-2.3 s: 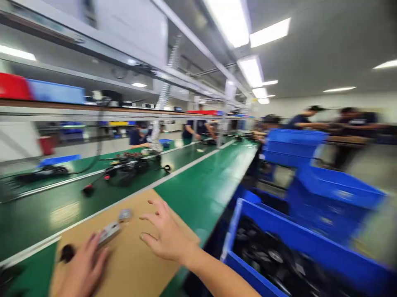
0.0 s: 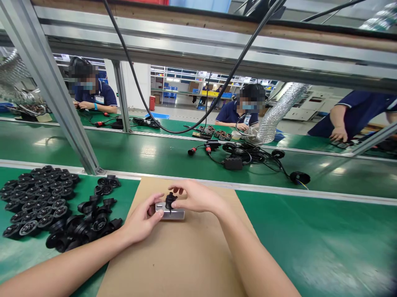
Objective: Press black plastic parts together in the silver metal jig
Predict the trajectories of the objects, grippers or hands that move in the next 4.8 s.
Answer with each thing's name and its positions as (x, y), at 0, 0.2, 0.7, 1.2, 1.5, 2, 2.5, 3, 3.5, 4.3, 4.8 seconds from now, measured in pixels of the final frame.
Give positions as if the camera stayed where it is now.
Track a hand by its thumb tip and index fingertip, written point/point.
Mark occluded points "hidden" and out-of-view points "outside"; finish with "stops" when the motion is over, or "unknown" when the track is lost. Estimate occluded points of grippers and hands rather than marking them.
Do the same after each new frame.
silver slotted jig base: (171, 211) (169, 212) (170, 214) (169, 214) (166, 213) (168, 212) (176, 216) (177, 216) (169, 215) (166, 221) (152, 226)
square silver press block: hidden hidden hidden (192, 199) (191, 194) (186, 187) (171, 198) (172, 205) (172, 205) (172, 208) (168, 207)
left hand: (163, 210)/(164, 195) (163, 209)/(163, 194) (163, 209)/(163, 194) (161, 217)/(168, 200) (159, 214)/(165, 198) (159, 213)/(165, 197) (162, 213)/(166, 197) (162, 213)/(163, 191) (163, 214)/(164, 190) (165, 218)/(165, 191) (168, 221)/(168, 191)
right hand: (173, 203)/(169, 193) (176, 205)/(170, 203) (174, 206)/(176, 206) (196, 212)/(184, 194) (194, 204)/(186, 189) (183, 195)/(183, 178) (171, 208)/(165, 186) (166, 203)/(179, 203) (164, 211)/(168, 196) (169, 220)/(171, 199) (169, 218)/(170, 206)

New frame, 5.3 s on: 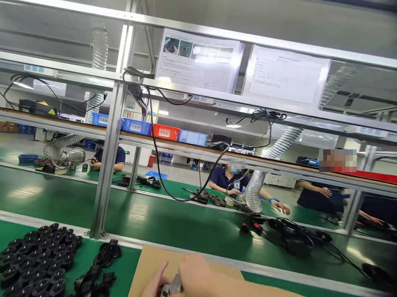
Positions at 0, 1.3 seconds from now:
silver slotted jig base: (166, 291) outside
square silver press block: (176, 285) outside
left hand: (174, 296)/(175, 262) outside/(166, 264)
right hand: (177, 296)/(185, 285) outside/(176, 284)

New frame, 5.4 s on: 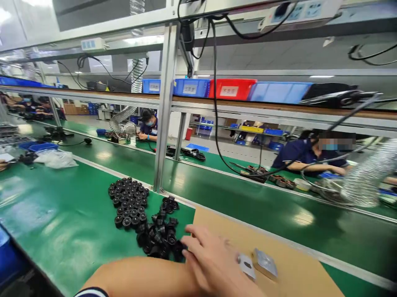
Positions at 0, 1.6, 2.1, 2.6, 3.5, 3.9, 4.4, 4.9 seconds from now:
pile of round black plastic inserts: (128, 201) (128, 201) (133, 205) (137, 208) (144, 215) (149, 216) (154, 217) (154, 216)
pile of black plastic caps: (160, 233) (172, 235) (175, 236) (181, 241) (184, 243) (180, 249) (190, 262) (189, 253)
left hand: (233, 252)/(235, 249) (157, 179)/(154, 180) (151, 188)/(148, 186) unknown
right hand: (186, 251)/(181, 244) (179, 218)/(172, 212) (181, 215)/(174, 212) (184, 212)/(181, 221) (184, 208)/(182, 218) (180, 215)/(180, 209) (193, 230)/(197, 232) (197, 276)/(191, 252)

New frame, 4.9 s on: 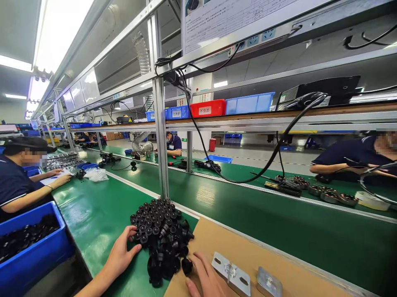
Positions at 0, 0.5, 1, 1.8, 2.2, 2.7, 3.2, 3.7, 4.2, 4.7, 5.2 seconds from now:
round black plastic insert: (133, 237) (168, 255) (209, 274) (207, 279) (207, 281) (207, 281) (207, 283) (208, 286) (207, 282) (212, 280) (214, 274)
black plastic cap: (187, 266) (191, 289) (231, 279) (220, 283) (220, 285) (219, 285) (218, 289) (219, 291) (218, 292) (226, 292) (229, 286)
left hand: (140, 243)/(137, 231) (173, 264)/(171, 247) (214, 286)/(216, 267) (213, 292)/(213, 275) (213, 294)/(214, 276) (211, 296)/(214, 279) outside/(214, 280) outside/(214, 281) (214, 294)/(213, 277) (204, 277)/(210, 265) (205, 284)/(214, 273)
right hand: (188, 279)/(185, 256) outside/(186, 288) (228, 285)/(226, 265) (222, 294)/(215, 270) (221, 296)/(212, 269) (218, 294)/(218, 277) outside/(216, 276) outside/(218, 281) outside/(213, 281) outside/(221, 278) (226, 294)/(225, 271)

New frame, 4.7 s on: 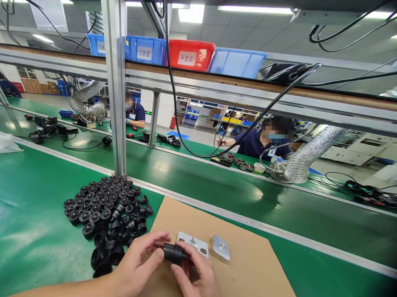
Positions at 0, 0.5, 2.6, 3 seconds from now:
left hand: (162, 254)/(168, 239) (162, 258)/(172, 246) (132, 193)/(145, 184) (169, 245)/(175, 242)
right hand: (174, 266)/(177, 246) (180, 258)/(181, 239) unknown

